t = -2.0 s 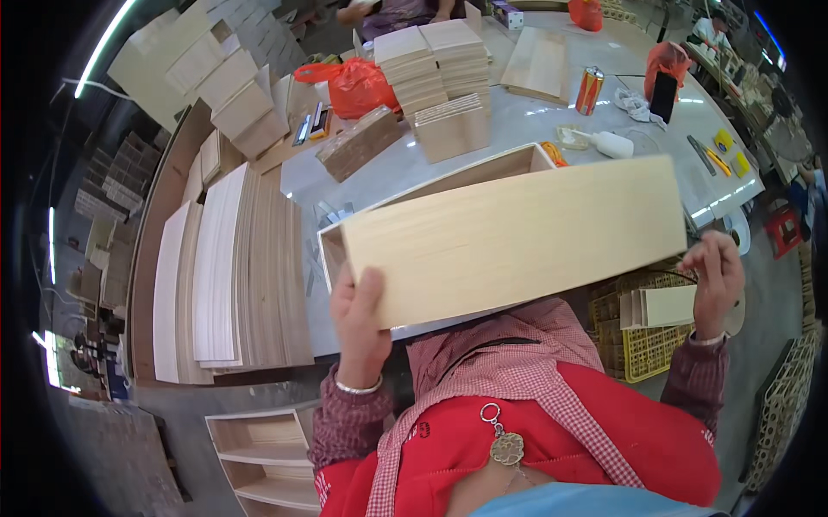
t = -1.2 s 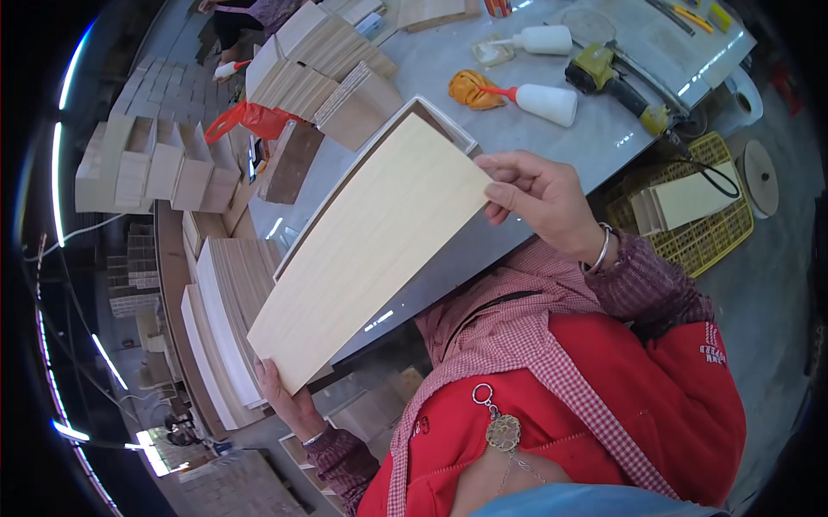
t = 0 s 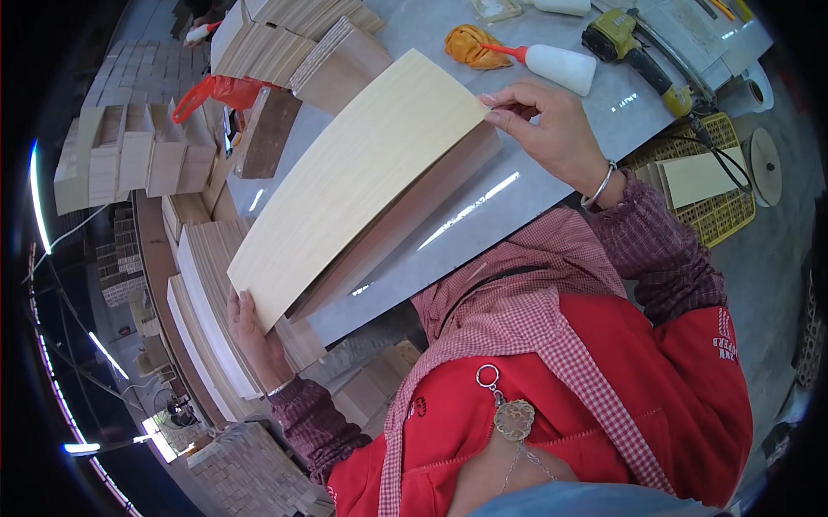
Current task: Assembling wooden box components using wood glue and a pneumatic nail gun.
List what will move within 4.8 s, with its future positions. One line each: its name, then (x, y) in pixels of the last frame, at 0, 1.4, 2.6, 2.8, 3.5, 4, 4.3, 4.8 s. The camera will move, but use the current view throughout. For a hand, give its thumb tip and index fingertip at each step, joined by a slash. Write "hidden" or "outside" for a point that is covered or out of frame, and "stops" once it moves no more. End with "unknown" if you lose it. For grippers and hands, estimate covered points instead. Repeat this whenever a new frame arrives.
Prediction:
thin pale wooden panel: (352, 181) (330, 204) (344, 188) (365, 187) (383, 165) (407, 154) (389, 153) (379, 152)
left hand: (244, 294)/(240, 282) (282, 309)/(275, 297) (313, 276)/(262, 242) (379, 252)/(318, 171) (397, 240)/(351, 144) (378, 262)/(340, 161) (371, 272)/(325, 171) (364, 286)/(316, 182)
right hand: (495, 116)/(488, 102) (498, 100)/(495, 89) (489, 105)/(486, 93) (531, 104)/(526, 89) (555, 99)/(545, 86) (546, 122)/(531, 108) (524, 109)/(505, 91) (476, 116)/(468, 89)

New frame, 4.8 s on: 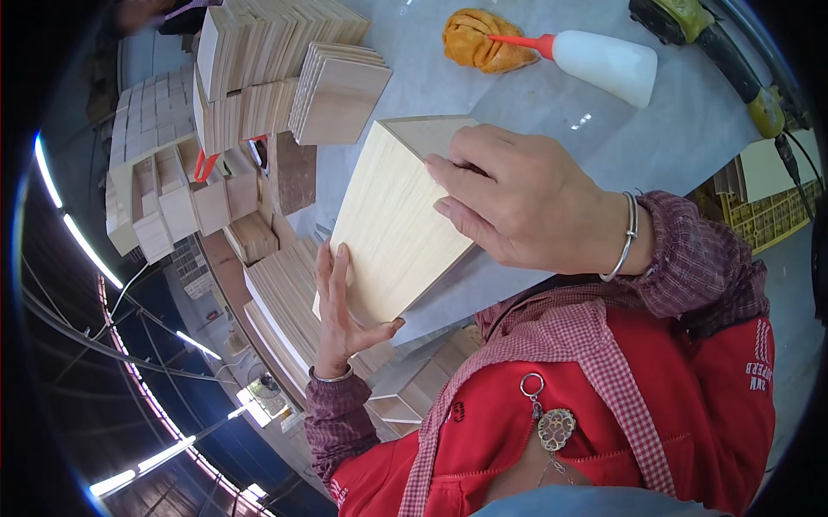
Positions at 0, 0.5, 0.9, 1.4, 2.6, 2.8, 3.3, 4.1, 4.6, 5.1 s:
thin pale wooden panel: (382, 233) (381, 237) (382, 236) (375, 256) stops
yellow pneumatic nail gun: (709, 41) (709, 41) (708, 22) outside outside outside outside outside outside outside
left hand: (405, 324)/(347, 246) (417, 314)/(345, 233) (413, 312)/(343, 232) (407, 297)/(342, 232) (414, 290)/(346, 229) (415, 295)/(348, 232) stops
right hand: (458, 200)/(438, 173) (467, 179)/(445, 153) (720, 61)/(711, 14) (724, 45)/(720, 8) (614, 196)/(586, 64) (461, 93)/(461, 15) (438, 38)/outside (484, 28)/outside (470, 101)/(473, 31) (579, 97)/outside

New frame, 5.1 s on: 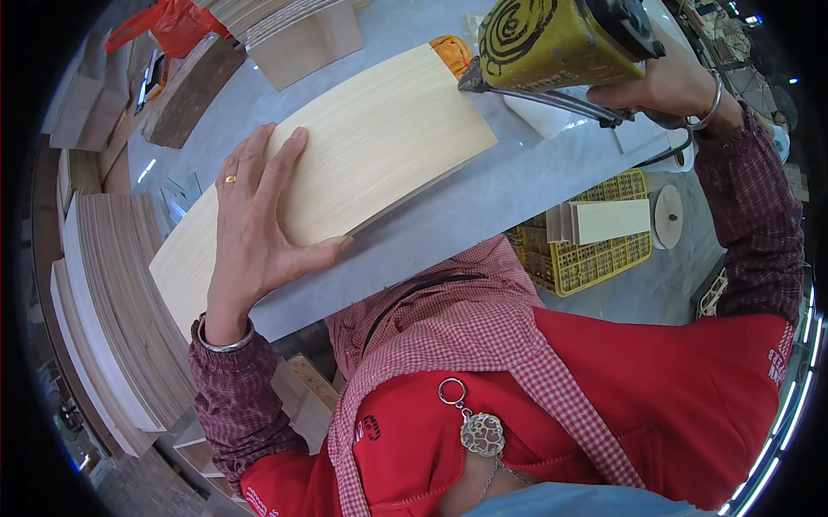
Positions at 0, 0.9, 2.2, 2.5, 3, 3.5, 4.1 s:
thin pale wooden panel: (322, 177) (328, 172) (317, 178) (307, 179) (292, 213) stops
yellow pneumatic nail gun: (576, 54) (626, 144) (517, 193) (508, 191) (385, 84) (323, 74) (333, 67)
right hand: (591, 98)/(579, 59) (619, 198)/(600, 171) (514, 273)/(501, 221) (504, 279)/(495, 226) (381, 154)/(402, 138) (319, 128)/(355, 123) (335, 129)/(363, 116)

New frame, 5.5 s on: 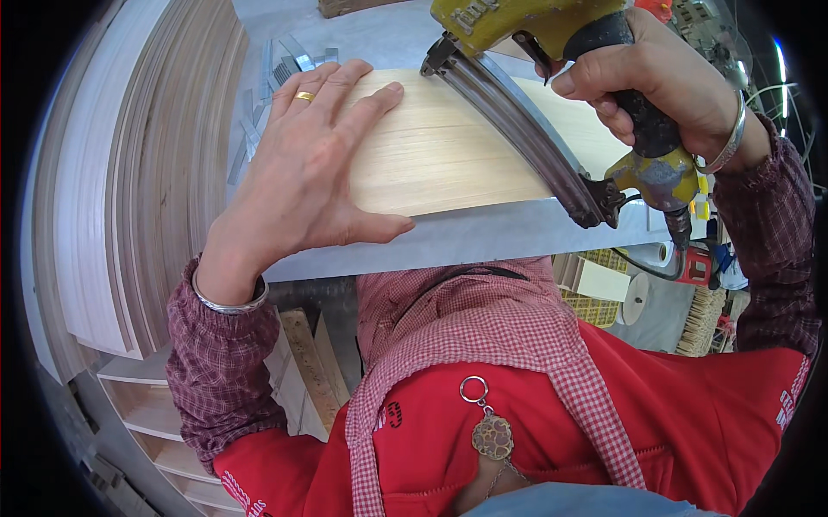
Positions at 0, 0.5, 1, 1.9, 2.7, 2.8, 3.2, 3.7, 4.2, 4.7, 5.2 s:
thin pale wooden panel: (472, 145) (460, 133) (441, 108) (459, 119) (474, 109) (476, 109) (481, 116) (480, 117) (457, 129) (426, 103) (467, 130)
yellow pneumatic nail gun: (576, 45) (587, 57) (577, 114) (532, 36) outside outside outside (450, 24) (501, 51) (494, 73) (517, 60)
left hand: (383, 206)/(398, 94) (380, 194)/(379, 83) (394, 172)/(369, 70) (441, 189)/(451, 166) (462, 184)/(469, 170) (463, 187)/(470, 173) (469, 195)/(480, 181) (475, 192)/(479, 174) (472, 191)/(477, 172) (469, 194)/(474, 177) (462, 187)/(469, 174)
right hand: (556, 91)/(575, 97) (588, 125)/(567, 100) (588, 182)/(570, 152) (569, 93)/(571, 85) (449, 13)/(433, 8) (450, 18)/(443, 14) (482, 38)/(464, 34) (505, 90)/(511, 75) (567, 129)/(545, 103) (560, 118)/(541, 95) (616, 127)/(601, 116)

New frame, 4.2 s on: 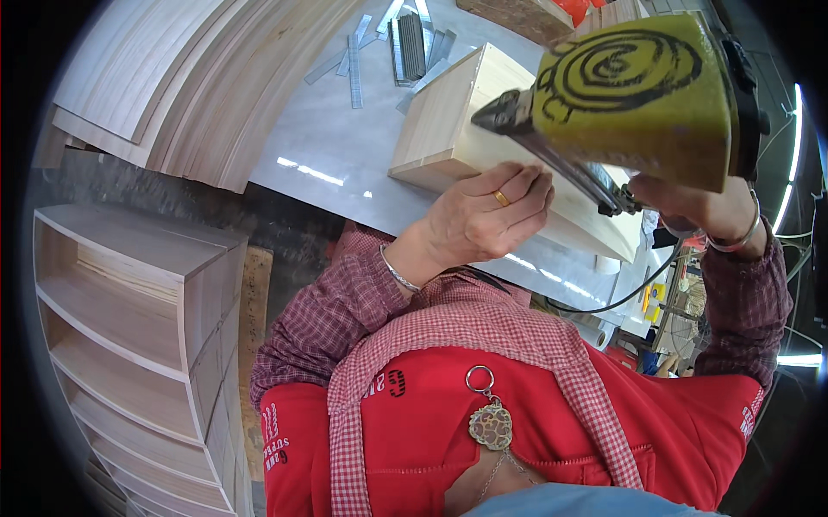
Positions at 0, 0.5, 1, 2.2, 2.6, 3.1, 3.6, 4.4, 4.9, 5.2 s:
thin pale wooden panel: (524, 149) (513, 113) (532, 154) (570, 181) (570, 181) (559, 220) (522, 253) (469, 240) (488, 243) (475, 259)
rectangular wooden box frame: (505, 153) (505, 153) (505, 153) (505, 153) (505, 153) (556, 208) (514, 235) (503, 239) (516, 242) (500, 265)
yellow pneumatic nail gun: (637, 123) (622, 133) (632, 136) (615, 272) (624, 293) stops
left hand: (532, 203)/(548, 191) (528, 204)/(544, 193) (525, 196)/(540, 188) (266, 141)/(255, 133) (355, 168)/(356, 152) (440, 92)/(415, 73) (345, 186)/(339, 170) (534, 196)/(531, 151) (493, 201)/(480, 174) (494, 246)/(473, 235)
right hand: (643, 199)/(643, 174) (644, 189)/(640, 166) (666, 216)/(658, 203) (603, 282)/(618, 279) (590, 260)/(599, 250) (647, 250)/(632, 235) (606, 268)/(597, 254) (596, 281)/(590, 267) (593, 282)/(589, 266) (604, 263)/(603, 246)

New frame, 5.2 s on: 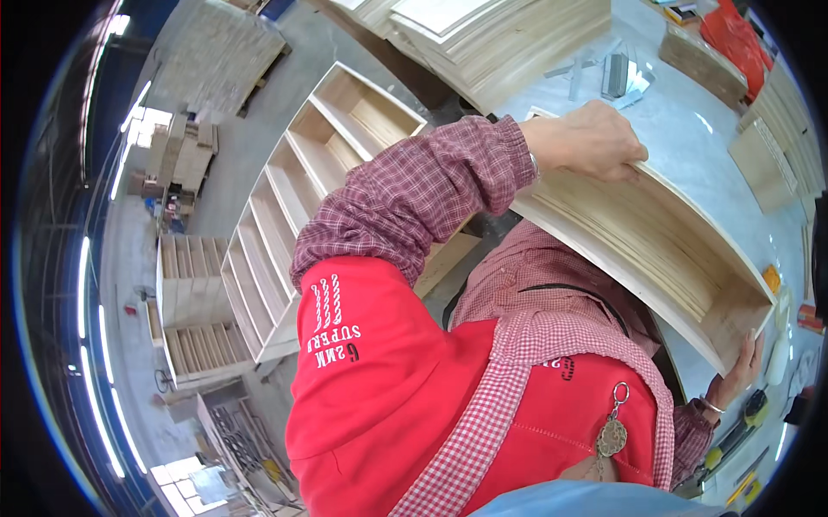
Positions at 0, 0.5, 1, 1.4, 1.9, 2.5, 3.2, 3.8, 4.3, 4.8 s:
thin pale wooden panel: (634, 246) (680, 185) (683, 164) (699, 173) hidden hidden hidden hidden hidden hidden
rectangular wooden box frame: (647, 239) (697, 175) (683, 160) (709, 163) (289, 207) (236, 265) (179, 313) (188, 337) (196, 335) (198, 337)
left hand: (633, 178)/(615, 155) (641, 130)/(620, 121) (654, 106)/(634, 101) (647, 119)/(623, 116) (170, 204)/(179, 208) (204, 288)/(200, 293) (176, 330)/(168, 334) (186, 353)/(179, 359) (197, 352)/(190, 354) (198, 357)/(188, 357)
right hand: (751, 341)/(758, 329) (765, 347)/(766, 322) (741, 330)/(744, 308) (731, 324)/(734, 300) (738, 303)/(731, 280) unknown

